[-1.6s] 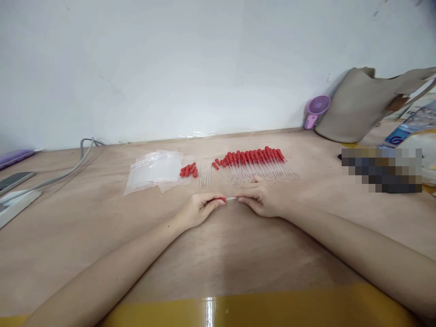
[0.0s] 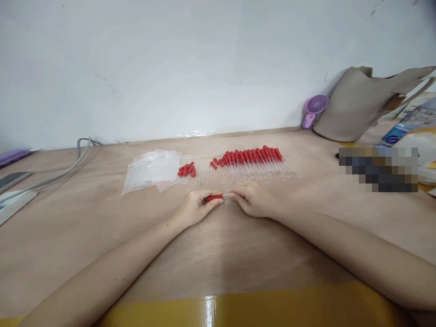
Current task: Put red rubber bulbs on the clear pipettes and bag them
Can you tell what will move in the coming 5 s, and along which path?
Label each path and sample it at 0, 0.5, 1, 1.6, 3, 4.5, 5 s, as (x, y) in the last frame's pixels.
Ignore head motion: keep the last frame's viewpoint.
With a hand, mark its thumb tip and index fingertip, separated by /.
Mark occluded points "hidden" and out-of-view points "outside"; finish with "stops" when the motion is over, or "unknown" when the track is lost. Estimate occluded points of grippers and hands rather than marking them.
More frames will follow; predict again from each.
red rubber bulb: (215, 197) (223, 162) (222, 159) hidden hidden hidden hidden
clear pipette: (229, 195) (233, 174) hidden hidden hidden hidden hidden
red rubber bulb: hidden hidden hidden (184, 172) (217, 193) (217, 196) (215, 199)
clear pipette: hidden hidden hidden (207, 176) (230, 179) (229, 193) (228, 196)
left hand: (222, 200)/(224, 196) (213, 195)/(211, 175) (204, 187)/(197, 179) (189, 175)/(187, 172) (223, 195)/(222, 193) (222, 198)/(223, 199) (223, 201)/(224, 200)
right hand: (231, 194)/(233, 201) (232, 172)/(237, 180) (223, 165)/(227, 167) (207, 172)/(210, 172) (239, 183)/(236, 184) (237, 193)/(232, 194) (233, 197)/(230, 201)

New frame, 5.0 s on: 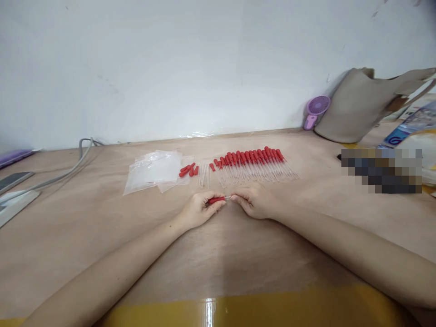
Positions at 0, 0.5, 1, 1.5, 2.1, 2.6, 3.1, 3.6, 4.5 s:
red rubber bulb: (217, 200) (215, 189) (224, 155) (223, 157) hidden hidden hidden hidden hidden
clear pipette: (230, 197) (229, 189) (232, 166) hidden hidden hidden hidden hidden hidden
red rubber bulb: hidden hidden hidden hidden (191, 173) (189, 171) (219, 194) (219, 187) (219, 191)
clear pipette: hidden hidden hidden hidden (204, 177) (214, 172) (237, 179) (234, 187) (233, 190)
left hand: (225, 202)/(226, 201) (219, 194)/(218, 183) (210, 191)/(208, 189) (208, 183)/(204, 184) (195, 175)/(194, 171) (192, 172)/(194, 170) (222, 199)/(220, 194) (221, 189)/(224, 188) (223, 194)/(224, 190)
right hand: (235, 198)/(232, 202) (231, 188)/(234, 196) (225, 161)/(231, 168) (214, 166)/(223, 168) (202, 176)/(208, 174) (216, 172)/(216, 173) (248, 182)/(239, 177) (241, 192)/(236, 189) (240, 194)/(230, 191)

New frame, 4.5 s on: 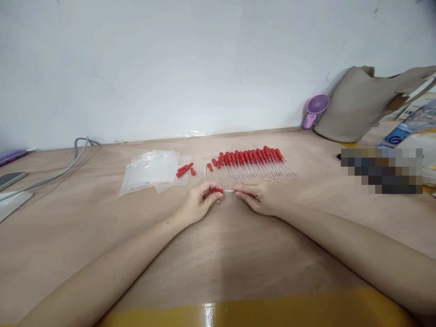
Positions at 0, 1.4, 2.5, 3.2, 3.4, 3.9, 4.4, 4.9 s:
red rubber bulb: (217, 192) (216, 195) (223, 156) hidden hidden hidden hidden hidden
clear pipette: (231, 191) (230, 194) (227, 169) hidden hidden hidden hidden hidden
red rubber bulb: (181, 174) (181, 174) (181, 174) (181, 170) (182, 169) (183, 167) (203, 186) (208, 187)
clear pipette: hidden hidden hidden (202, 175) (202, 175) (206, 174) (226, 183) (223, 186)
left hand: (221, 194)/(222, 191) (223, 199)/(224, 196) (223, 185)/(215, 181) (186, 168)/(185, 165) (187, 171)/(188, 168) (189, 167)/(188, 164) (205, 190)/(207, 186) (211, 189)/(214, 187)
right hand: (239, 194)/(228, 191) (237, 194)/(233, 196) (228, 163)/(230, 167) (202, 173)/(208, 174) (201, 175)/(206, 175) (208, 173)/(211, 173) (239, 187)/(228, 184) (235, 189)/(226, 187)

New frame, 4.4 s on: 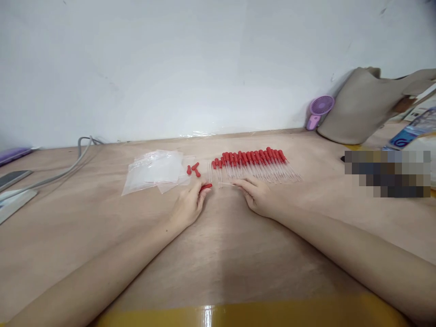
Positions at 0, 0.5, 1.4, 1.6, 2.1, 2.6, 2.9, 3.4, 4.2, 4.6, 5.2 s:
red rubber bulb: (206, 187) (211, 188) (214, 196) (213, 194) (213, 198) (214, 198) (213, 189) (226, 156) (225, 157) hidden hidden
clear pipette: (229, 184) (226, 187) (229, 192) (229, 191) (228, 196) (227, 197) (226, 196) (232, 168) hidden hidden hidden
clear pipette: hidden hidden hidden hidden hidden hidden hidden hidden hidden (205, 176) (218, 171)
left hand: (208, 191)/(209, 187) (214, 191)/(216, 188) (221, 199)/(221, 196) (221, 197)/(221, 195) (222, 200)/(223, 199) (221, 200)/(223, 198) (216, 192)/(218, 182) (207, 186)/(204, 178) (208, 186)/(205, 180) (206, 186)/(204, 181) (196, 166)/(192, 165)
right hand: (241, 189)/(231, 186) (238, 191)/(229, 188) (239, 192)/(232, 192) (238, 191)/(234, 192) (235, 195)/(232, 198) (232, 196)/(232, 203) (231, 197)/(231, 201) (232, 165)/(234, 171) (218, 166)/(223, 168) (208, 173)/(211, 172) (221, 174)/(225, 176)

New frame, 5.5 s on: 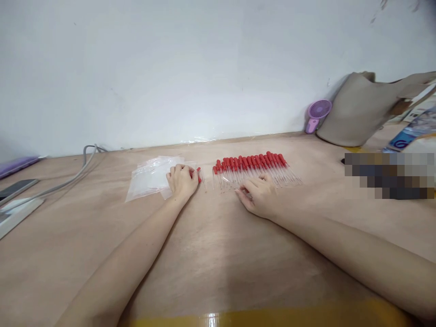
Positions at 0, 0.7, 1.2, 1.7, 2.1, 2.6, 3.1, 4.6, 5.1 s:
red rubber bulb: (192, 172) (214, 203) (217, 192) (219, 202) (216, 200) (216, 204) (215, 206) hidden hidden
clear pipette: (230, 183) (235, 187) (230, 191) (232, 199) (230, 199) (230, 203) (228, 205) hidden hidden
left hand: (197, 170)/(194, 173) (217, 206)/(221, 201) (218, 194)/(219, 195) (221, 203)/(225, 204) (220, 204)/(222, 201) (224, 209)/(224, 204) (223, 208)/(225, 204) (208, 187)/(207, 180) (204, 186)/(203, 180)
right hand: (239, 190)/(244, 193) (245, 190)/(240, 189) (240, 194)/(234, 195) (240, 198)/(233, 200) (238, 199)/(235, 202) (236, 203)/(242, 212) (230, 205)/(235, 214) (213, 177)/(215, 176) (221, 182)/(222, 181)

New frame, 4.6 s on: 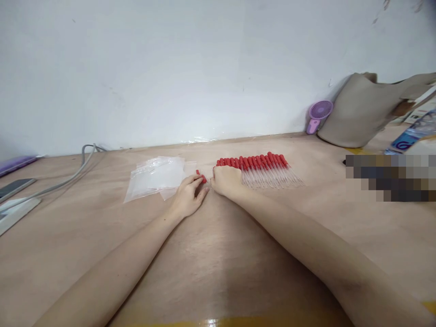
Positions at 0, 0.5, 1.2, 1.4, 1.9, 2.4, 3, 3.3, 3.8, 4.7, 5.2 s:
red rubber bulb: (198, 174) (195, 180) (214, 197) (216, 197) (215, 197) (221, 211) (217, 208) (217, 209) (220, 207) (224, 161) (224, 161)
clear pipette: (211, 182) (219, 180) (234, 189) (231, 193) (230, 196) (234, 206) (233, 204) (232, 206) (232, 204) (227, 173) hidden
red rubber bulb: (204, 179) (204, 179) (204, 179) (204, 179) (204, 179) (204, 179) (204, 179) (204, 179) (204, 179) (204, 179) (197, 190)
left hand: (208, 188)/(207, 181) (205, 187)/(204, 181) (216, 203)/(220, 193) (217, 202)/(221, 196) (220, 200)/(221, 201) (225, 212)/(227, 213) (226, 210)/(228, 209) (226, 211)/(228, 209) (226, 210)/(228, 206) (210, 189)/(206, 181) (205, 187)/(202, 187)
right hand: (213, 177)/(216, 177) (221, 183)/(222, 182) (245, 191)/(240, 190) (241, 195)/(237, 195) (240, 199)/(237, 202) (243, 203)/(241, 207) (243, 203)/(240, 205) (239, 205)/(241, 212) (236, 205)/(243, 214) (226, 169)/(228, 174) (214, 172)/(219, 175)

